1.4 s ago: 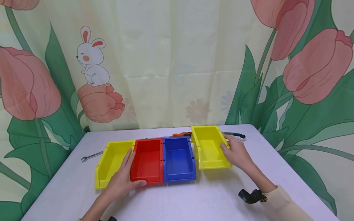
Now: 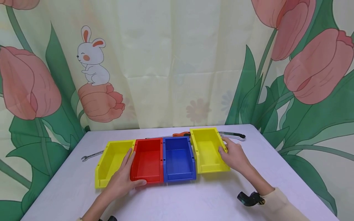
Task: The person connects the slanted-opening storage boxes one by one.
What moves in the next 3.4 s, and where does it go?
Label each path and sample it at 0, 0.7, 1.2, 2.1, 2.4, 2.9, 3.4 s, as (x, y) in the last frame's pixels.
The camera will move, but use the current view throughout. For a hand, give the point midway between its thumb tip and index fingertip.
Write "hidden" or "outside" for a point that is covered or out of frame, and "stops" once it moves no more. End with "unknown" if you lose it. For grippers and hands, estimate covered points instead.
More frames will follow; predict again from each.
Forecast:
right hand: (223, 144) (215, 134) (196, 138) (194, 141) (193, 143) (192, 144) (192, 147)

